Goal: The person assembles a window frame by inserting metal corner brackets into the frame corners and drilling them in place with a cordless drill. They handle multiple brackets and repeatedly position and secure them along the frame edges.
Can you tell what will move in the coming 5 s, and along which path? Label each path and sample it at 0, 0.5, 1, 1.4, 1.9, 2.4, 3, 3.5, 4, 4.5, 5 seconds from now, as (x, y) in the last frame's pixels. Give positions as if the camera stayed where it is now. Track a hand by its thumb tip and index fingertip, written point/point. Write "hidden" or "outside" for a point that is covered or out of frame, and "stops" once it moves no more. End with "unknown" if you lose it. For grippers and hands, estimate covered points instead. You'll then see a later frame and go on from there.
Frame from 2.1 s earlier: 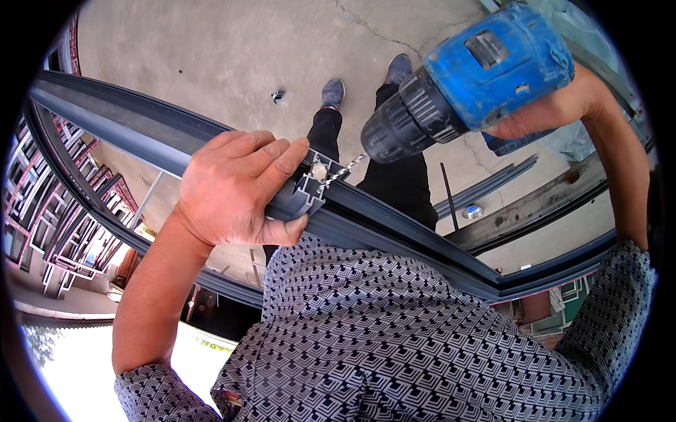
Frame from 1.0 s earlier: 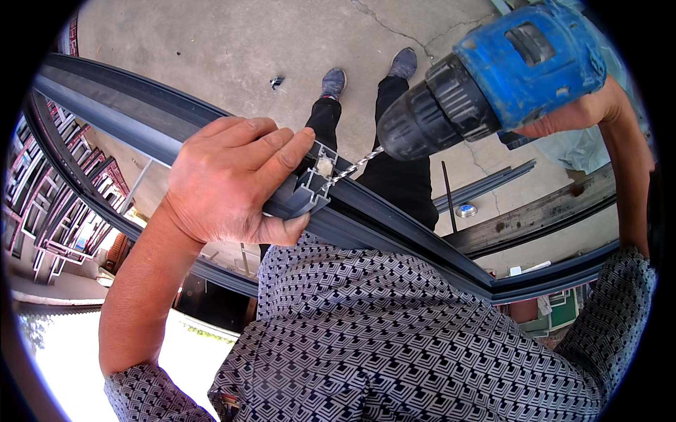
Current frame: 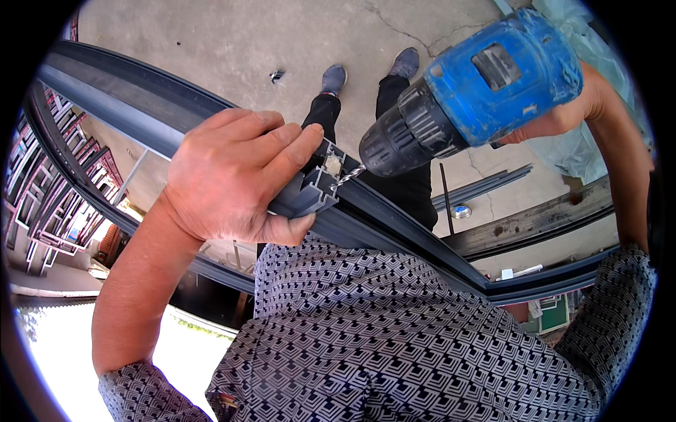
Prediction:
blue cordless drill: (481, 95) (466, 109) (462, 110) (462, 110) (462, 113) (462, 115) (462, 114) (459, 116) (459, 117) (459, 116) (442, 126)
short gray aluminum profile piece: (318, 180) (319, 181) (316, 185) (316, 185) (315, 188) (315, 189) stops
right hand: (517, 150)/(485, 102) (505, 165)/(446, 94) (483, 149)/(447, 113) (495, 158)/(441, 90) (490, 168)/(447, 91) (506, 194)/(438, 84) (503, 177)/(437, 86) (506, 189)/(434, 84) (462, 142)/(427, 81) (449, 128)/(429, 103) (466, 141)/(421, 90)

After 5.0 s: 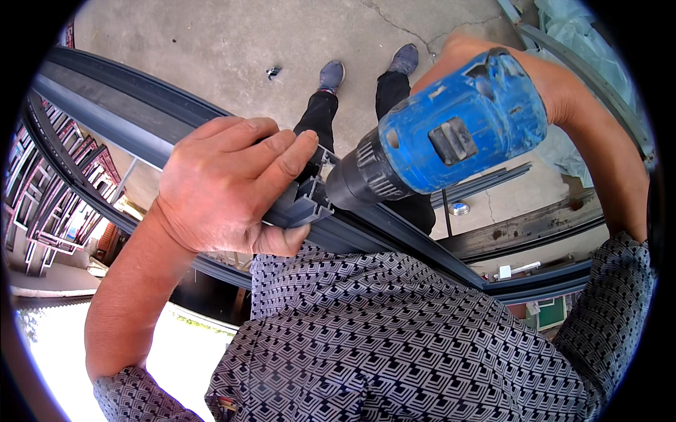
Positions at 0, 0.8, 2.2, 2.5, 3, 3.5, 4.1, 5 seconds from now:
blue cordless drill: (444, 133) (447, 137) (436, 139) (449, 129) (523, 87) (500, 69) (495, 80) (457, 83)
left hand: (302, 210)/(314, 134) (306, 218)/(311, 137) (305, 216)/(312, 136) (304, 220)/(312, 138) (304, 226)/(310, 148) (307, 230)/(307, 147) (302, 229)/(306, 143) (311, 229)/(307, 152)
right hand: (467, 149)/(425, 96) (470, 155)/(416, 93) (462, 155)/(402, 93) (468, 143)/(426, 88) (528, 109)/(492, 63) (514, 102)/(478, 72) (509, 111)/(470, 67) (495, 117)/(454, 44)

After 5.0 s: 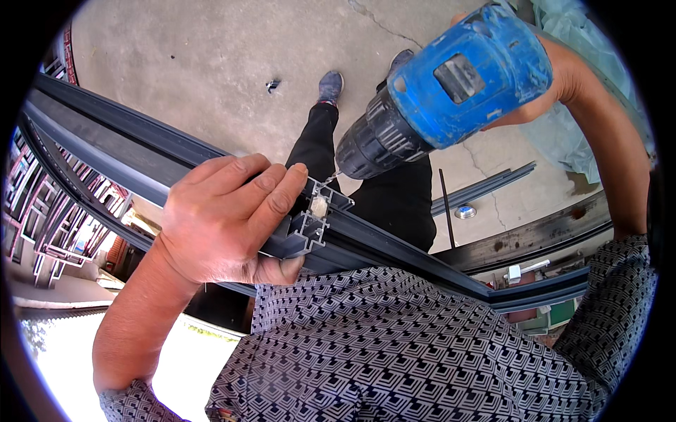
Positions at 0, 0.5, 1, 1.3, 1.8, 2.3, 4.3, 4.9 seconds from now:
blue cordless drill: (450, 93) (431, 108) (430, 107) (429, 109) (426, 111) (426, 111) (415, 128) (415, 126)
right hand: (491, 126)/(446, 53) (461, 149)/(414, 103) (477, 146)/(420, 73) (477, 147)/(421, 76) (455, 148)/(413, 107) (475, 148)/(421, 77) (432, 152)/(408, 123) (456, 159)/(389, 108)

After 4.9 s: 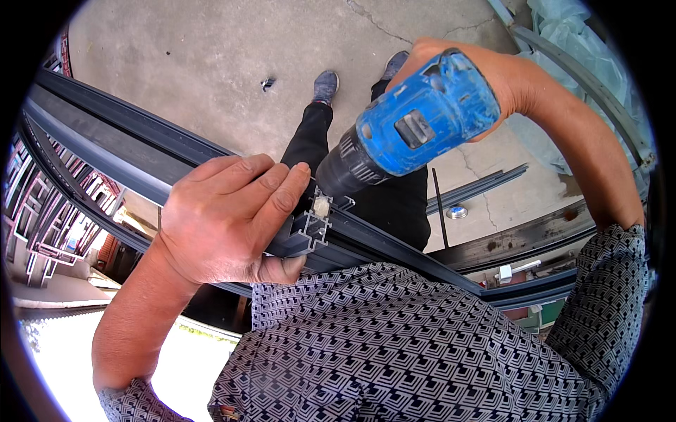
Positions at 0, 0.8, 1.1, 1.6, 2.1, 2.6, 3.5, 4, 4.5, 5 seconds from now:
blue cordless drill: (414, 124) (413, 125) (412, 125) (406, 130) (427, 107) (548, 58) (558, 276) (628, 199) hidden hidden
short gray aluminum profile piece: (311, 222) (311, 222) (310, 222) (311, 226) (316, 223) (306, 206) (427, 81) hidden hidden hidden
left hand: (303, 242)/(301, 170) (303, 241)/(300, 168) (301, 238)/(299, 168) (304, 243)/(302, 170) (302, 242)/(304, 169) (289, 230)/(299, 155) (424, 99)/(412, 47) unknown
right hand: (452, 156)/(389, 107) (440, 150)/(393, 109) (450, 159)/(386, 107) (423, 145)/(394, 116) (469, 134)/(422, 76) (533, 84)/(514, 40) (575, 255)/(577, 239) (632, 169)/(635, 172) unknown

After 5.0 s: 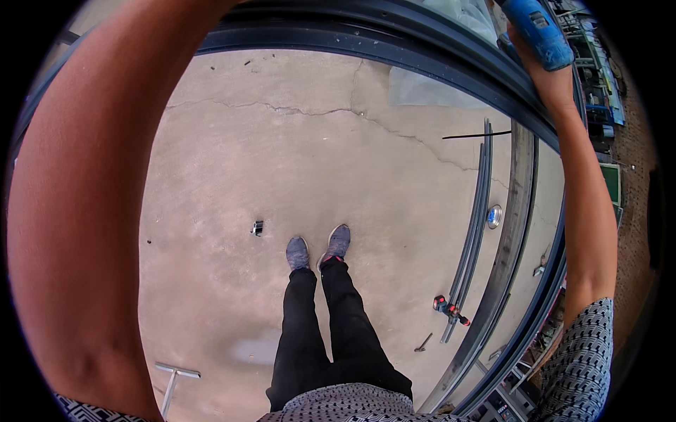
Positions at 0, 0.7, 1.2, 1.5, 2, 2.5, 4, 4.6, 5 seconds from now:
blue cordless drill: (537, 30) (527, 22) (509, 23) (493, 19) (469, 20) (468, 27) (474, 48) (476, 1) hidden
short gray aluminum profile piece: hidden hidden outside outside outside (321, 3) (325, 10) (139, 186) (205, 280)
left hand: outside outside outside outside/(297, 0) outside/(282, 6) outside/(291, 3) (332, 2)/(299, 4) (136, 194)/(138, 195) (195, 274)/(215, 283)
right hand: (514, 37)/(514, 19) (504, 36)/(512, 30) (496, 37)/(509, 25) (494, 38)/(498, 7) (479, 37)/(485, 18) (478, 38)/(483, 19) (476, 52)/(477, 35) (466, 5)/outside unknown

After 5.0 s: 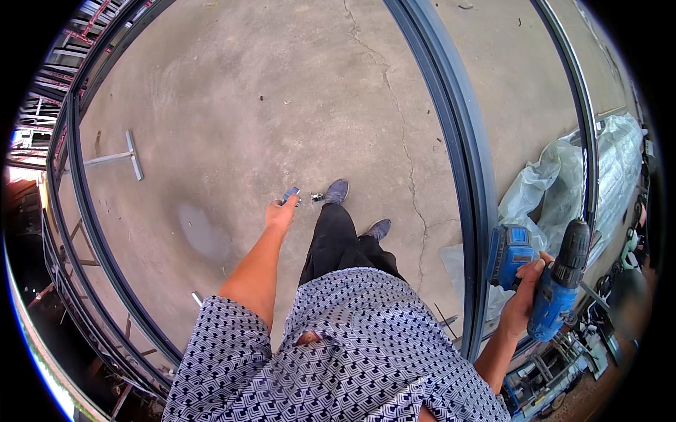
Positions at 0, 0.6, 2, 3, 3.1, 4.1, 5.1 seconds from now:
blue cordless drill: (549, 285) (457, 269) (416, 279) (397, 310) (396, 312) (396, 310) (420, 303)
short gray aluminum profile piece: (290, 197) (300, 182) hidden (338, 232) (338, 232) hidden hidden
left hand: (296, 193)/(290, 204) (306, 180)/(298, 191) (283, 216)/(280, 221) (304, 183)/(296, 185) (309, 176)/(301, 177) (421, 197)/(409, 191) (447, 292)/(434, 292)
right hand: (535, 258)/(539, 251) (435, 274)/(444, 268) (405, 282)/(413, 277) (388, 304)/(389, 308) (386, 306)/(386, 310) (387, 308)/(395, 313) (405, 308)/(423, 299)

